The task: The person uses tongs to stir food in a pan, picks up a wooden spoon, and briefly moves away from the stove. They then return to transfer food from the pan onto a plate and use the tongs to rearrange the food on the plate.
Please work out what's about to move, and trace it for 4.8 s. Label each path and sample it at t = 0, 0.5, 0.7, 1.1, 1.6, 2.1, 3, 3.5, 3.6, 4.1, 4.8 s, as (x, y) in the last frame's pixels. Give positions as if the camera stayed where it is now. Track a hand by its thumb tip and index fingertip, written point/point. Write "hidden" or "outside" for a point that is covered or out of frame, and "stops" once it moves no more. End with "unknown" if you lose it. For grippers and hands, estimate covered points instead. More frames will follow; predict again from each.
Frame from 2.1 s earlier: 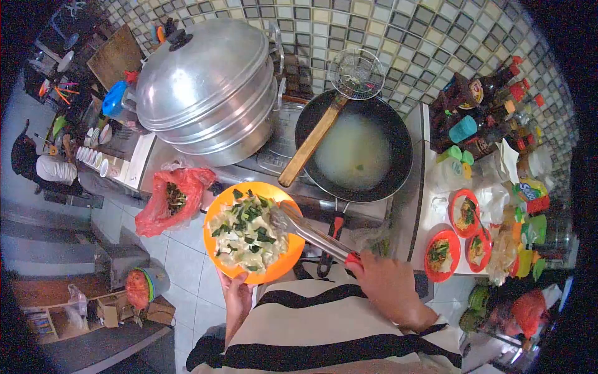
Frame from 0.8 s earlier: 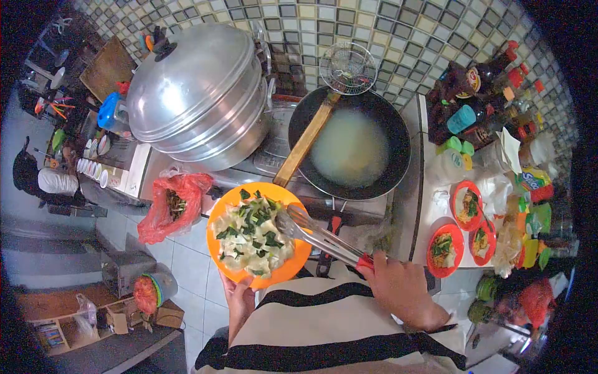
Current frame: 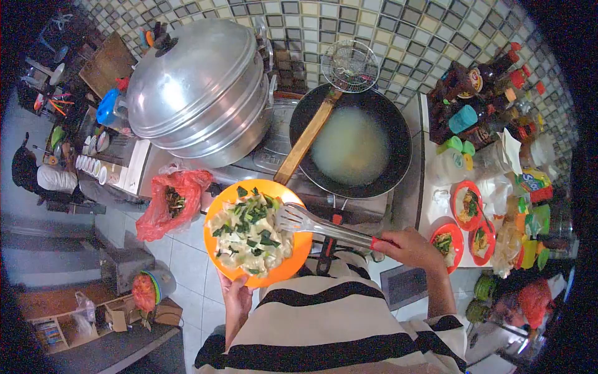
right hand: (376, 246)/(382, 247) (382, 245)/(383, 239) (383, 246)/(384, 240) (385, 245)/(386, 244) (374, 250)/(384, 247) (382, 243)/(385, 245) (375, 246)/(384, 255) (373, 248)/(381, 256) (373, 247)/(380, 258) stops

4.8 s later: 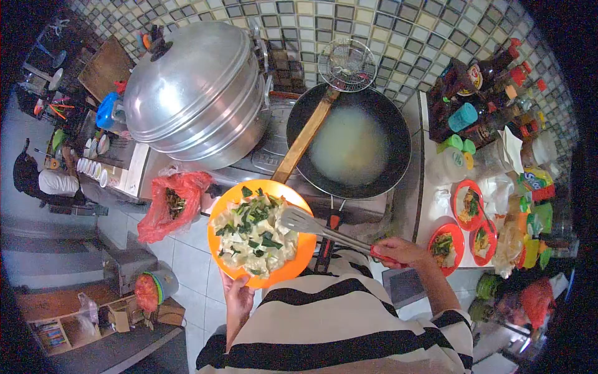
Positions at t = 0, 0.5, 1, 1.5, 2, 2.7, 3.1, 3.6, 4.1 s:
metal tongs with red handles: (336, 236) (334, 236) (332, 250) (329, 243) stops
right hand: (375, 247)/(379, 260) (375, 251)/(381, 256) (375, 275)/(388, 279) (374, 265)/(381, 274) (366, 270)/(372, 276) (367, 270)/(372, 276) (360, 271)/(367, 273) (361, 266)/(366, 277) (360, 265)/(364, 279)

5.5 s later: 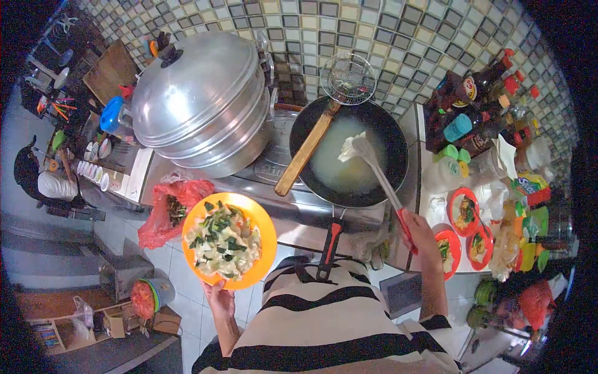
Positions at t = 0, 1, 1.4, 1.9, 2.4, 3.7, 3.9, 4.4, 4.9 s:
orange plate of dumplings and greens: (229, 241) (263, 195) stops
metal tongs with red handles: (383, 184) (391, 179) (398, 182) (396, 186) (392, 184) (366, 200) (367, 204) (370, 195) (388, 195)
pale dumpling piece: (349, 149) (345, 161) (345, 161) (345, 161) (345, 161) (345, 161) (345, 161) (331, 167) (349, 166)
left hand: (223, 283)/(205, 267) (251, 225)/(240, 209) (251, 221)/(246, 206) (250, 228)/(251, 226) (297, 255)/(312, 253) (330, 268)/(332, 264) stops
right hand: (406, 211)/(400, 226) (404, 212)/(395, 227) (395, 232)/(397, 228) (402, 239)/(406, 230) (395, 214)/(409, 206) (382, 235)/(396, 223) (384, 240)/(397, 226) (385, 227)/(397, 214) (395, 225)/(409, 217)

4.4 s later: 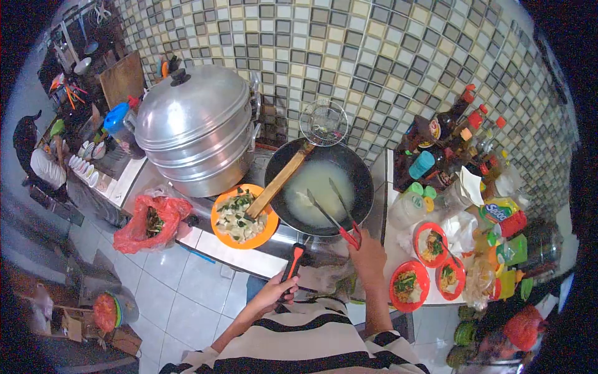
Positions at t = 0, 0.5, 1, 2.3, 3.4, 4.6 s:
metal tongs with red handles: (338, 217) (354, 219) (357, 218) (337, 219) (353, 231) (358, 234)
pale dumpling piece: (306, 198) (322, 198) (323, 206) (322, 203) stops
left hand: (297, 279)/(300, 278) (299, 280)/(301, 277) (299, 279)/(301, 277) (298, 280)/(300, 277) (241, 264)/(233, 241) (240, 269)/(229, 237)
right hand: (351, 245)/(362, 235) (360, 244)/(374, 238) (365, 247)/(379, 242) (349, 245)/(360, 241) (375, 259)/(380, 263) (382, 258)/(373, 262)

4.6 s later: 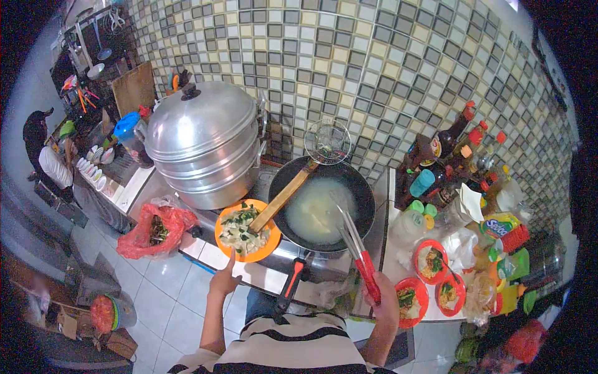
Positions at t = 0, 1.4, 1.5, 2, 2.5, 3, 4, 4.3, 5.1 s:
metal tongs with red handles: (356, 251) (353, 241) (352, 240) (335, 224) (330, 233) (336, 217) (331, 224) (331, 228) (337, 237)
pale dumpling piece: (320, 219) (320, 219) (320, 219) (320, 219) (322, 214) (329, 189) (310, 203) (313, 204) (326, 213)
left hand: (240, 281)/(231, 250) (274, 280)/(283, 279) (279, 283)/(289, 285) (285, 289)/(294, 291) (288, 296)/(295, 289) (292, 303)/(298, 293) (295, 294)/(297, 291) (293, 294)/(297, 289) (295, 286)/(300, 289)
right hand: (379, 274)/(370, 277) (374, 265)/(367, 269) (374, 263)/(366, 267) (345, 244)/(341, 252) (342, 258)/(349, 252) (340, 240)/(351, 242) (334, 251)/(346, 254) (341, 257)/(353, 256) (341, 268)/(354, 273)

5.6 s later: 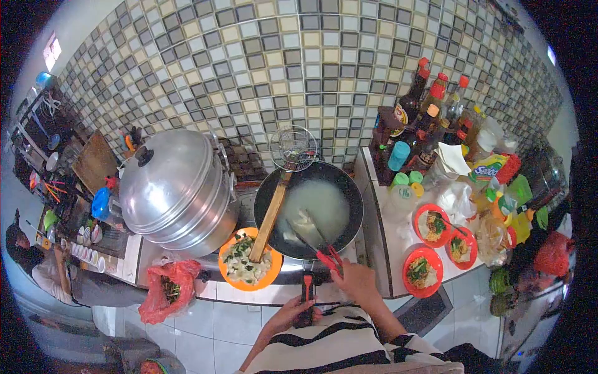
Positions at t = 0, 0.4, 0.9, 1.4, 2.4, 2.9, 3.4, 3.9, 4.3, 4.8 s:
metal tongs with red handles: (319, 247) (331, 234) (333, 237) (315, 249) (326, 251) (324, 235) (330, 235) (331, 240) (335, 240) (335, 247)
pale dumpling piece: (304, 223) (299, 236) (306, 233) (305, 235) (304, 240) (302, 237) (298, 236) stops
left hand: (311, 302)/(316, 300) (309, 311)/(312, 306) (310, 321)/(312, 311) (310, 321)/(314, 315) (316, 303)/(318, 309) (317, 301)/(309, 309) stops
right hand: (333, 271)/(346, 267) (353, 255)/(367, 251) (341, 266)/(358, 263) (325, 281)/(340, 272) (339, 282)/(351, 274) (332, 257)/(348, 253) (339, 256)/(351, 253) (344, 261)/(357, 256) (346, 263)/(359, 260) (348, 268)/(365, 263)

